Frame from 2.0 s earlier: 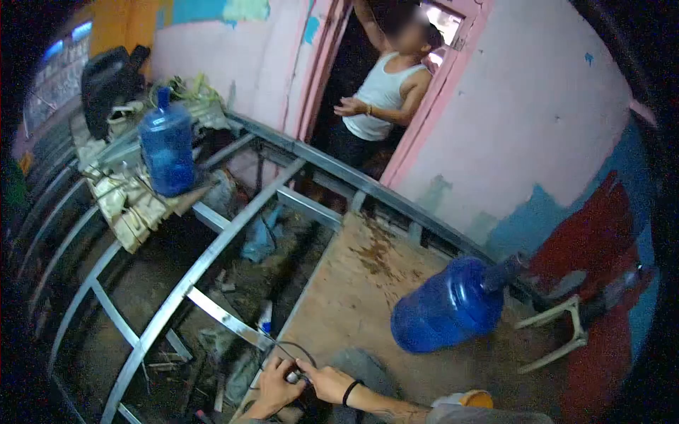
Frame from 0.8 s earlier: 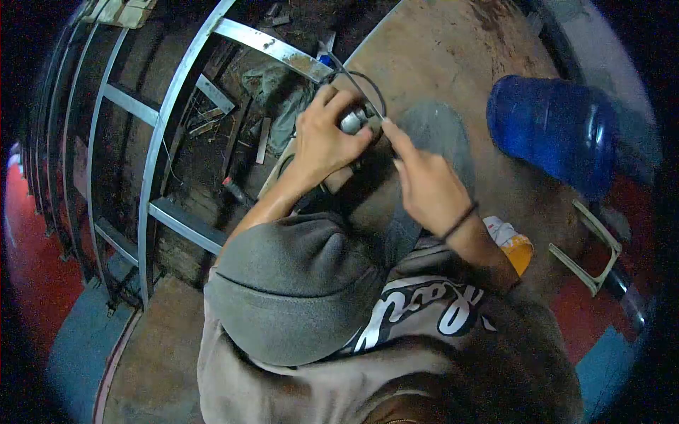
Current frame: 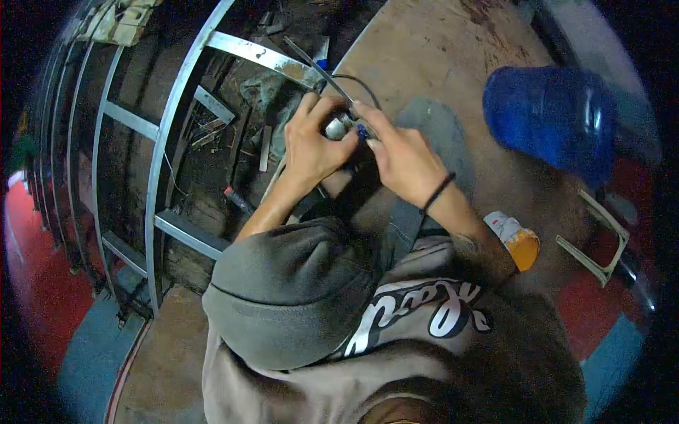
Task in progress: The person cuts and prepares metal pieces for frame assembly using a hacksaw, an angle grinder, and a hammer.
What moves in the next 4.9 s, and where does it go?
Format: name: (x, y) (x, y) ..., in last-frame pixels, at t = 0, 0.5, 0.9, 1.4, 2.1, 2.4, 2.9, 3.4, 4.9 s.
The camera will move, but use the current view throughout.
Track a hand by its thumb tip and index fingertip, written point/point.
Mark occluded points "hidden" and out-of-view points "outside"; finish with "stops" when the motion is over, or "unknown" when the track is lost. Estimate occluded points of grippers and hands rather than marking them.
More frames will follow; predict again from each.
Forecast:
silver metal doorknob: (338, 127) (323, 129) (324, 129) (324, 124) (327, 127) (322, 128) (324, 132) (315, 135) (318, 135)
small hand saw: (336, 88) (345, 101) (341, 110) (342, 111) (366, 66) (344, 71) (342, 73) (332, 82) (351, 133)
left hand: (351, 129)/(346, 108) (335, 131)/(325, 113) (336, 130)/(325, 110) (336, 125)/(323, 103) (334, 136)/(326, 110) (331, 136)/(313, 105) (330, 139)/(320, 112) (322, 140)/(316, 115) (332, 132)/(318, 113)
right hand: (376, 143)/(363, 103) (387, 161)/(383, 129) (383, 164)/(377, 135) (378, 164)/(372, 135) (350, 118)/(349, 96) (340, 124)/(336, 108) (341, 132)/(337, 115) (332, 135)/(331, 117) (412, 206)/(390, 167)

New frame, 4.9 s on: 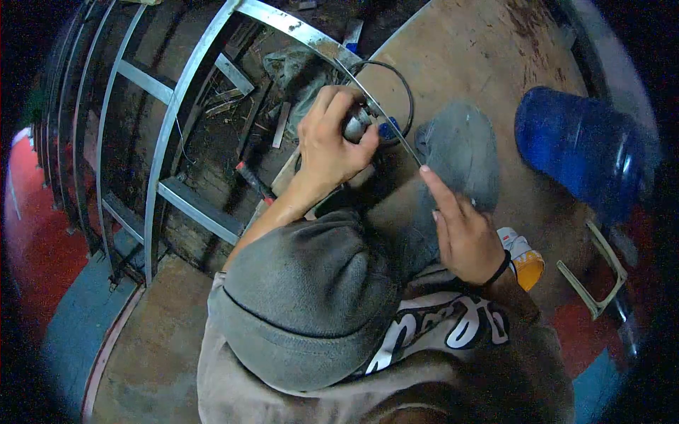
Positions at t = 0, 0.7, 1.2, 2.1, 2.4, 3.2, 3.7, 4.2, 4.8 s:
silver metal doorknob: (358, 124) (360, 122) (356, 112) (380, 125) (379, 119) (348, 100) (350, 102) (357, 103) (382, 101)
small hand saw: (395, 128) (405, 135) (401, 131) (397, 100) (396, 104) (393, 101) (387, 110) (402, 127) (390, 70)
left hand: (372, 123)/(361, 99) (374, 122)/(363, 104) (368, 112)/(357, 90) (391, 125)/(388, 104) (389, 115)/(385, 96) (360, 101)/(350, 84) (363, 100)/(352, 82) (368, 101)/(358, 80) (393, 102)/(385, 81)
right hand: (445, 218)/(432, 174) (453, 227)/(442, 182) (448, 220)/(439, 176) (433, 176)/(421, 133) (435, 185)/(420, 142) (438, 183)/(433, 144) (425, 181)/(419, 140) (430, 195)/(426, 154) (425, 145)/(416, 106)

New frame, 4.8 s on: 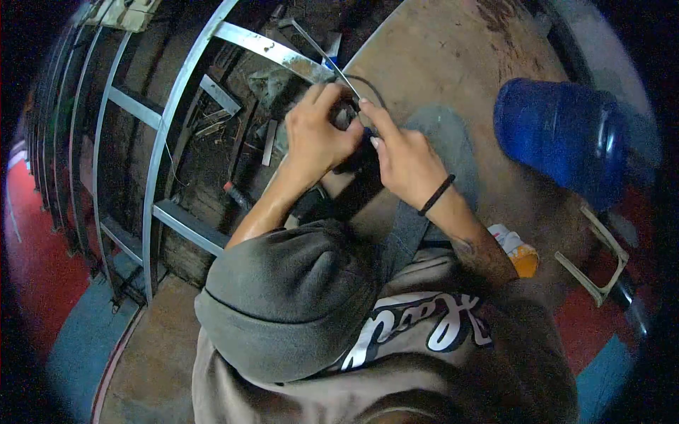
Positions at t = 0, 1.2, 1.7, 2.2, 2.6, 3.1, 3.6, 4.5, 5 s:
silver metal doorknob: (344, 113) (319, 101) (310, 100) (331, 99) (335, 103) (313, 98) (321, 100) (303, 95) (295, 93)
small hand saw: (348, 84) (345, 101) (354, 121) (340, 80) (335, 71) (339, 100) (349, 107) (319, 84) (333, 109)
left hand: (354, 114)/(344, 94) (333, 101)/(321, 86) (323, 100)/(308, 83) (341, 100)/(331, 81) (343, 104)/(333, 83) (324, 101)/(314, 84) (332, 100)/(322, 84) (319, 96)/(306, 81) (307, 96)/(294, 82)
right hand: (389, 151)/(376, 114) (388, 169)/(372, 132) (393, 187)/(381, 149) (380, 148)/(369, 106) (369, 131)/(356, 93) (380, 168)/(366, 129) (386, 168)/(373, 125) (364, 145)/(348, 106) (374, 164)/(355, 127)

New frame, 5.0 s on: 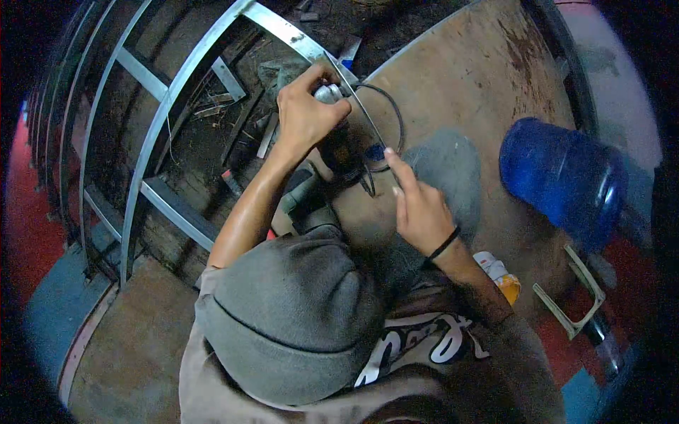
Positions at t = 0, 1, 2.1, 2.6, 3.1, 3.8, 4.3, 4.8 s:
silver metal doorknob: (329, 93) (347, 104) (330, 143) (346, 145) (349, 149) (346, 143) (338, 134) (330, 126)
small hand saw: (368, 119) (370, 42) (359, 81) (373, 67) (374, 77) (367, 75) (362, 121) (381, 150)
left hand: (341, 99)/(330, 81) (358, 111)/(348, 91) (340, 144)/(335, 122) (352, 151)/(350, 120) (354, 153)/(353, 126) (352, 145)/(349, 119) (348, 133)/(341, 108) (342, 124)/(335, 101)
right hand: (397, 183)/(388, 142) (382, 112)/(384, 67) (350, 140)/(347, 114) (367, 153)/(358, 119) (368, 150)/(361, 123) (361, 137)/(361, 125) (404, 200)/(403, 154) (415, 227)/(409, 186)

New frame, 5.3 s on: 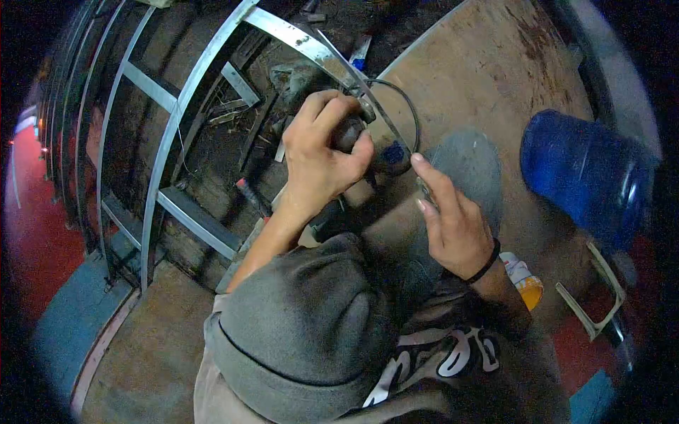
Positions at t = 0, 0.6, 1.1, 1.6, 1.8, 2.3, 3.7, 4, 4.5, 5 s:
silver metal doorknob: (349, 127) (345, 129) (342, 124) (338, 119) (354, 147) (302, 122) (306, 120) (306, 121) stops
small hand saw: (386, 120) (379, 126) (379, 127) (388, 151) (410, 105) (328, 131) (327, 132) (327, 130) (317, 122) (317, 117)
left hand: (359, 130)/(352, 107) (358, 128)/(352, 103) (358, 125)/(351, 101) (347, 126)/(340, 108) (362, 152)/(355, 136) (316, 128)/(307, 112) (316, 124)/(306, 111) (320, 126)/(305, 113) (325, 125)/(310, 113) (325, 124)/(315, 116)
right hand: (429, 203)/(420, 160) (421, 206)/(412, 164) (417, 204)/(407, 163) (423, 218)/(413, 185) (439, 192)/(439, 148) (355, 164)/(343, 135) (359, 170)/(343, 141) (364, 171)/(343, 140) (349, 153)/(331, 127) (354, 151)/(333, 121)

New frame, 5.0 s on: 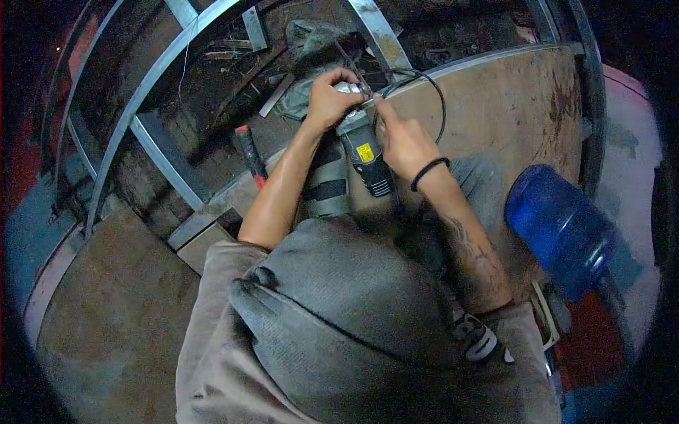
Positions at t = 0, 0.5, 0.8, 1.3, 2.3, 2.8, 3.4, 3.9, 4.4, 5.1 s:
silver metal doorknob: (348, 89) (350, 90) (354, 91) (354, 91) (357, 92) stops
small hand saw: (367, 87) (369, 92) (372, 89) (374, 95) (382, 109) (366, 80) (394, 124) (381, 98) (371, 91) (397, 61)
left hand: (362, 96)/(355, 84) (365, 98)/(357, 87) (369, 100)/(361, 88) (369, 99)/(360, 86) (368, 102)/(361, 89) (372, 100)/(364, 86) (371, 103)/(363, 91) (373, 106)/(366, 94) (369, 104)/(362, 92) (374, 105)/(369, 91)
right hand: (392, 136)/(382, 98) (395, 146)/(387, 109) (392, 124)/(384, 90) (392, 135)/(383, 98) (404, 164)/(397, 124) (386, 116)/(379, 81) (411, 174)/(405, 137) (395, 137)/(391, 108) (388, 125)/(381, 88) (402, 102)/(405, 81)

